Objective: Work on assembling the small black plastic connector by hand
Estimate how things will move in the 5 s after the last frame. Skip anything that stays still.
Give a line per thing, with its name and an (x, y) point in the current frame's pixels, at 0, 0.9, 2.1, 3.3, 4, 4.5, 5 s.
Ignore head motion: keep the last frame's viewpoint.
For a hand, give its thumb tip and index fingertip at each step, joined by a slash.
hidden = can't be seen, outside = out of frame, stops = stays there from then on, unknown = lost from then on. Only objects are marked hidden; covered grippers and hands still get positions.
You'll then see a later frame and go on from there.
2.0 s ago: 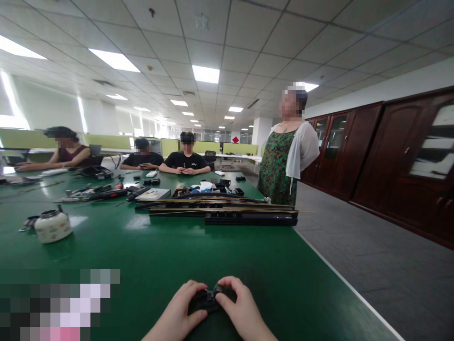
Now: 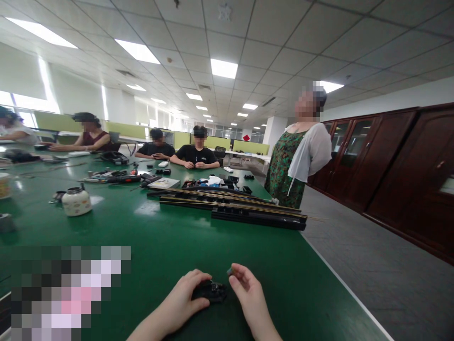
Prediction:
small gray wheel piece: (231, 272) (214, 285) (216, 284) (214, 283) (221, 280) (235, 265) (242, 263)
left hand: (203, 304)/(213, 282) (203, 303)/(212, 283) (206, 294)/(212, 280) (204, 302)/(212, 281) stops
right hand: (230, 275)/(230, 267) (217, 307)/(212, 294) (223, 294)/(218, 280) (218, 303)/(214, 290) (224, 286)/(222, 277) (235, 269)/(236, 261) (243, 265)/(245, 258)

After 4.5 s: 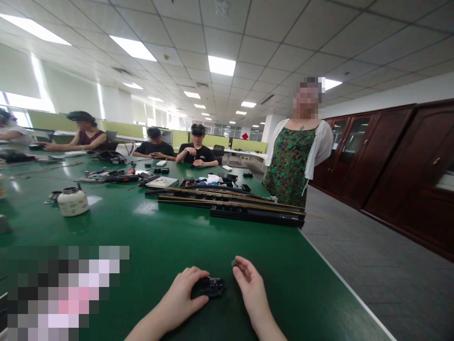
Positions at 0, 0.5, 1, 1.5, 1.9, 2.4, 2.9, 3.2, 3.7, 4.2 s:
small gray wheel piece: (234, 262) (241, 260) (241, 260) (217, 281) (213, 282) stops
right hand: (233, 266)/(235, 258) (242, 262)/(244, 255) (242, 262)/(242, 256) (220, 288)/(217, 279) (216, 300)/(210, 291) (221, 299)/(214, 284) (222, 300)/(215, 283) (219, 303)/(213, 284) (217, 303)/(211, 288) (218, 303)/(212, 288)

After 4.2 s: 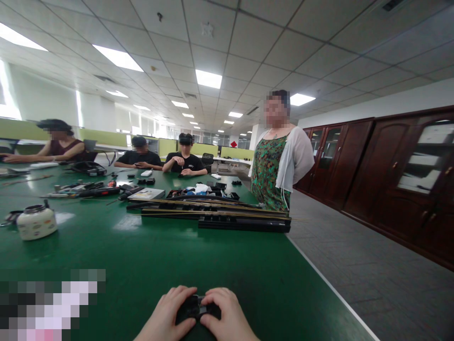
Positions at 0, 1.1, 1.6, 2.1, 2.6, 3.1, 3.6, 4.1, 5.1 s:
small gray wheel piece: (200, 301) (208, 293) (227, 273) (234, 270) (213, 288) (200, 299) stops
right hand: (205, 323)/(199, 307) (210, 300)/(209, 289) (229, 275)/(229, 267) (237, 271)/(235, 266) (213, 292)/(214, 282) (203, 321)/(197, 307) (209, 320)/(202, 296) (210, 314)/(204, 293) (206, 316)/(202, 300)

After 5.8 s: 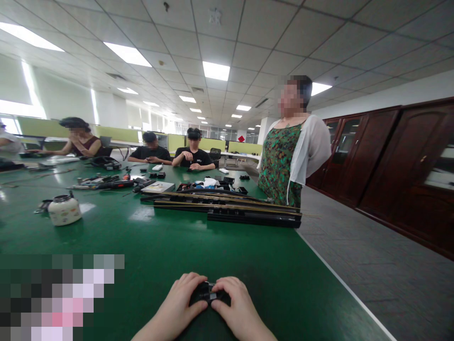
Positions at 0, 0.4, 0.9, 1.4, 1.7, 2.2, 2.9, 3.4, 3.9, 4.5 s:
small gray wheel piece: (211, 286) (220, 280) (230, 268) (238, 263) (240, 263) (241, 261) (212, 286) (212, 286) (211, 285) (214, 283)
right hand: (215, 304)/(212, 296) (221, 287)/(220, 279) (231, 271)/(231, 262) (241, 264)/(239, 259) (243, 263)/(241, 259) (243, 263)/(241, 260) (215, 299)/(211, 289) (214, 306)/(209, 292) (220, 304)/(214, 283) (221, 297)/(218, 279)

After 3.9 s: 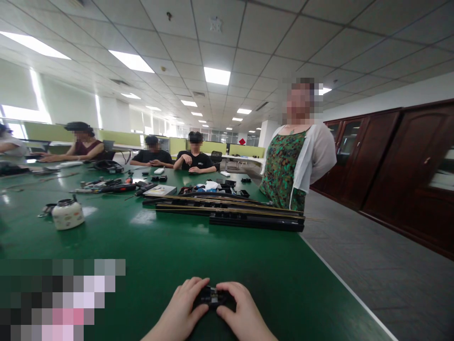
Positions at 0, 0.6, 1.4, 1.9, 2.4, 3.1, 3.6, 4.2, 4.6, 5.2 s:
small gray wheel piece: (214, 292) (217, 290) (216, 291) (215, 291) (214, 290) (237, 269) (249, 264) (249, 265) (235, 273) (214, 290)
right hand: (223, 311)/(217, 289) (224, 304)/(221, 286) (224, 308)/(218, 289) (220, 312)/(215, 298) (219, 309)/(214, 300) (238, 272)/(239, 264) (252, 267)/(251, 261) (253, 268)/(250, 264) (236, 276)/(235, 267) (219, 313)/(211, 299)

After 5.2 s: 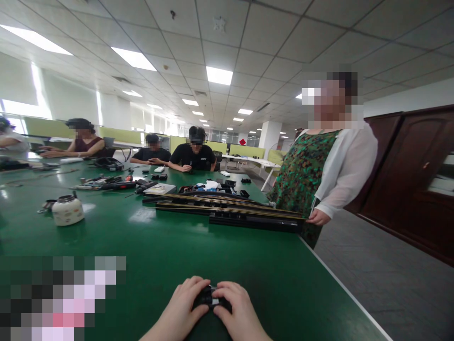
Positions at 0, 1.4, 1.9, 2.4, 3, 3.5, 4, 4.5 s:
small gray wheel piece: (214, 289) (216, 288) (216, 288) (216, 286) (215, 288) (215, 288) (224, 283) (238, 271)
left hand: (202, 307)/(211, 285) (203, 301)/(211, 281) (203, 300)/(211, 283) (202, 298)/(209, 281) (202, 303)/(209, 286) (203, 306)/(210, 283) stops
right hand: (217, 311)/(210, 298) (225, 305)/(219, 286) (226, 302)/(219, 288) (225, 299)/(219, 287) (220, 307)/(216, 287) (220, 309)/(215, 298) (225, 290)/(225, 280) (239, 275)/(239, 268)

